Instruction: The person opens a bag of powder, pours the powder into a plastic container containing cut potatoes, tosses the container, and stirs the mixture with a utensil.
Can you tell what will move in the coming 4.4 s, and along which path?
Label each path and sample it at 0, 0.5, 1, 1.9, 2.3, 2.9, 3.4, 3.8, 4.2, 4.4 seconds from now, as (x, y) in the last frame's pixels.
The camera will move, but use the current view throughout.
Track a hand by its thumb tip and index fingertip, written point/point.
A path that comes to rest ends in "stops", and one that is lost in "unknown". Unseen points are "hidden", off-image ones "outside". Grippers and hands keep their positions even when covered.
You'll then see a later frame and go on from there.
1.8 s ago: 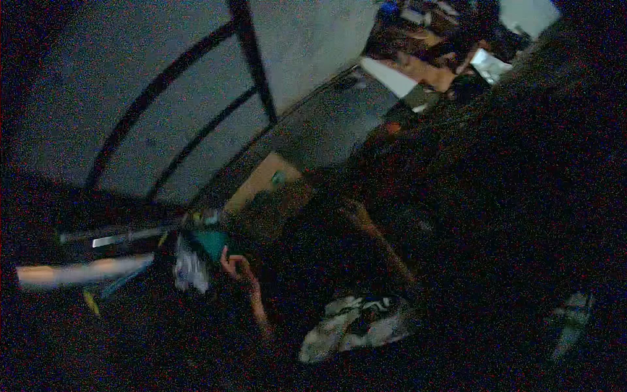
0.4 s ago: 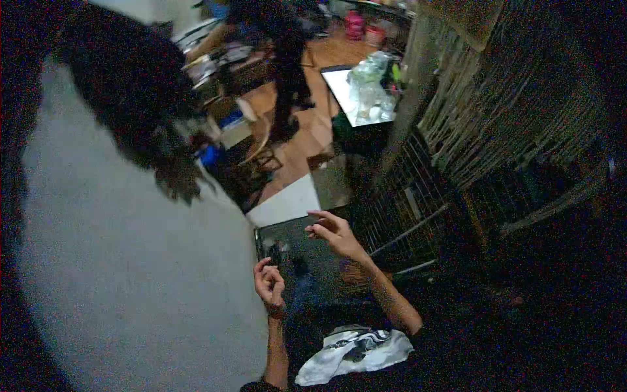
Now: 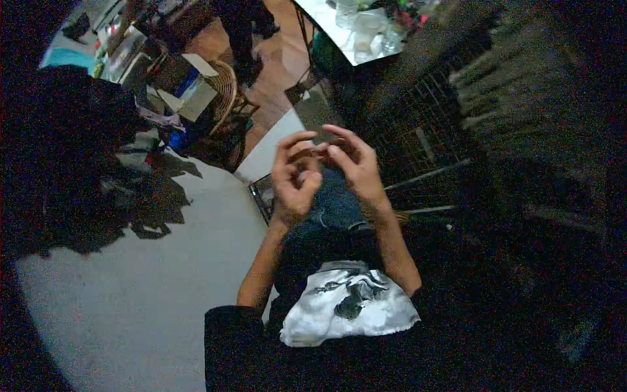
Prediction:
blue and clear flour bag: (188, 84) (188, 84) (188, 84) (211, 255) (188, 225) (329, 81) (324, 69) (358, 62) outside outside
left hand: (316, 172)/(307, 132) (326, 239)/(324, 226) (235, 218)/(225, 212) (189, 267)/(181, 260) (156, 222)/(152, 216) outside outside outside outside unknown
right hand: (330, 148)/(325, 129) (368, 241)/(368, 227) (348, 188)/(351, 178) (325, 136)/(322, 123) (306, 133)/(299, 118) (374, 42)/(369, 49) (366, 71)/(373, 73) (384, 4)/(409, 17) outside outside

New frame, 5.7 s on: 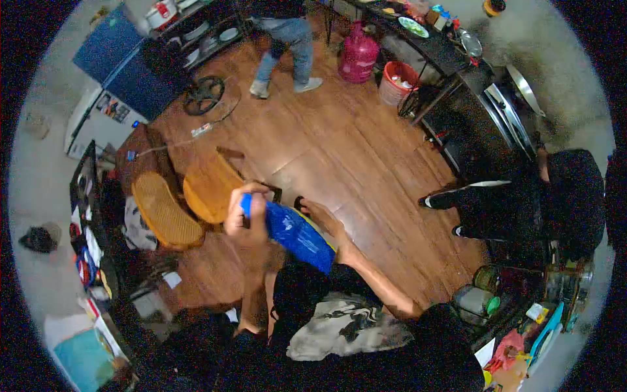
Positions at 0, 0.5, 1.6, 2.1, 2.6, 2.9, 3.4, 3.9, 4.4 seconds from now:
blue and clear flour bag: (294, 235) (308, 116) (209, 67) (200, 52) (199, 10) outside outside outside outside
left hand: (252, 196)/(257, 193) (277, 78)/(279, 80) (194, 81)/(201, 82) (183, 58)/(185, 62) (189, 12)/(189, 20) outside/(205, 0) outside outside outside
right hand: (308, 242)/(301, 212) (325, 120)/(322, 112) (222, 63)/(217, 55) (228, 50)/(224, 45) (216, 13)/(218, 13) (227, 1)/(228, 2) outside outside outside

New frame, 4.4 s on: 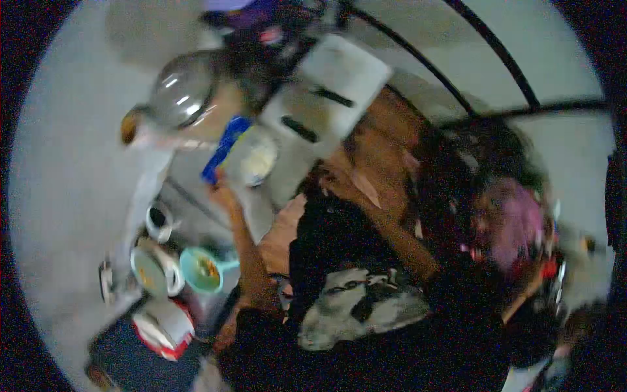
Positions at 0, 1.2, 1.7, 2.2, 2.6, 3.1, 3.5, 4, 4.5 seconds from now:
blue and clear flour bag: (245, 154) (229, 165) (238, 150) (238, 150) (238, 150) (238, 150) (238, 150) (252, 147) (275, 82)
plastic container of cut potatoes: hidden hidden hidden hidden (476, 274) (441, 243) (363, 161) (292, 205) (296, 198)
left hand: (218, 170)/(219, 170) (247, 196)/(233, 191) (253, 188)/(230, 192) (301, 167)/(290, 153) (337, 156)/(339, 144) (349, 172)/(349, 167) (339, 180)/(312, 150) (293, 241)/(287, 236) (301, 229)/(298, 225)
right hand: (326, 182)/(323, 168) (480, 274)/(480, 277) (472, 283)/(472, 282) (474, 268)/(474, 267) (472, 279)/(472, 280) (446, 229)/(438, 225) (397, 191)/(400, 181) (267, 133)/(261, 117) (297, 84)/(292, 72)

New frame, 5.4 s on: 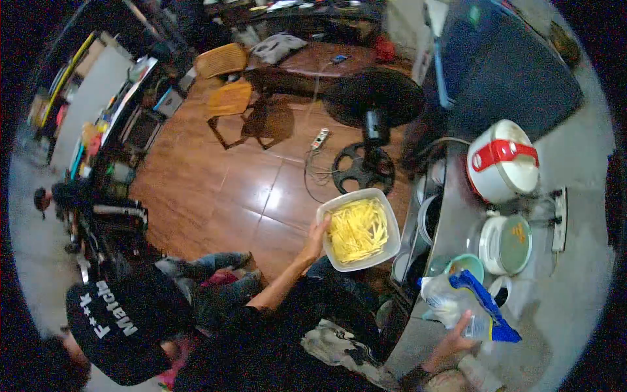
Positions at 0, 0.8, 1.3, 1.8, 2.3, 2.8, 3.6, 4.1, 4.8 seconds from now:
blue and clear flour bag: (464, 307) (327, 151) (332, 112) (255, 104) (245, 141) (217, 138) (199, 147) (201, 143) (200, 119)
plastic container of cut potatoes: (359, 230) (236, 127) (235, 128) (225, 146) (210, 171) (194, 175) (179, 174) (187, 162) (200, 144)
left hand: (327, 216)/(333, 212) (211, 132)/(224, 129) (206, 137)/(218, 133) (199, 155)/(207, 150) (191, 174)/(200, 169) (178, 178)/(188, 171) (173, 179)/(185, 173) (187, 168)/(198, 164) (206, 164)/(201, 160)
right hand: (465, 316)/(470, 320) (329, 151)/(345, 152) (336, 104)/(348, 106) (249, 87)/(241, 85) (224, 130)/(231, 122) (189, 136)/(205, 118) (176, 143)/(191, 126) (184, 134)/(194, 127) (198, 107)/(205, 105)

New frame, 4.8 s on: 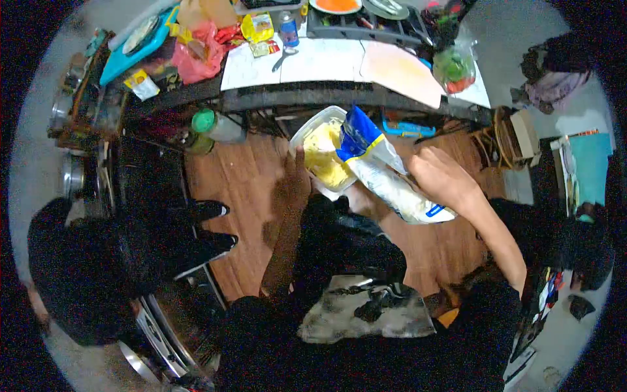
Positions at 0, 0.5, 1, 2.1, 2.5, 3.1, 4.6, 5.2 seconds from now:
blue and clear flour bag: (387, 169) (369, 62) (367, 46) (363, 62) (363, 51) (354, 51) (358, 64) (372, 69)
plastic container of cut potatoes: (325, 150) (334, 75) (332, 51) stops
left hand: (306, 163)/(296, 149) (314, 64)/(311, 58) (326, 50)/(316, 49) (350, 65)/(349, 62) (351, 54)/(347, 52) (338, 40)/(341, 52) (339, 59)/(340, 67) (353, 61)/(355, 66)
right hand: (410, 175)/(414, 171) (378, 60)/(384, 64) (365, 36)/(380, 48) (361, 44)/(367, 54) (361, 29)/(366, 41) (357, 34)/(360, 43) (361, 41)/(365, 56) (378, 48)/(382, 63)

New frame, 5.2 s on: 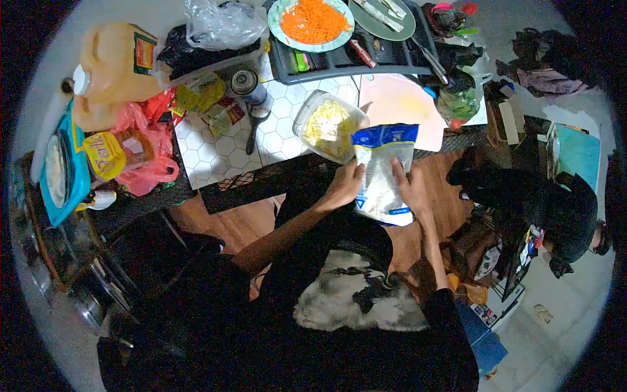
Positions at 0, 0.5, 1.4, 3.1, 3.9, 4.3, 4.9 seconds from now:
blue and clear flour bag: (384, 173) (375, 159) (398, 156) (378, 101) (398, 85) stops
plastic container of cut potatoes: (329, 126) (329, 126) (329, 126) (293, 155) (361, 123) (361, 122) (364, 116)
left hand: (363, 165)/(363, 164) (353, 143)/(353, 146) (361, 168)/(366, 160) (263, 158)/(258, 143) (280, 126)/(284, 115) (279, 129)/(285, 117) (284, 130)/(293, 116)
right hand: (395, 160)/(396, 168) (386, 141)/(385, 149) (422, 152)/(423, 140) (402, 80)/(405, 85) (398, 136)/(387, 136) (390, 148)/(377, 141) (381, 154)/(372, 143)

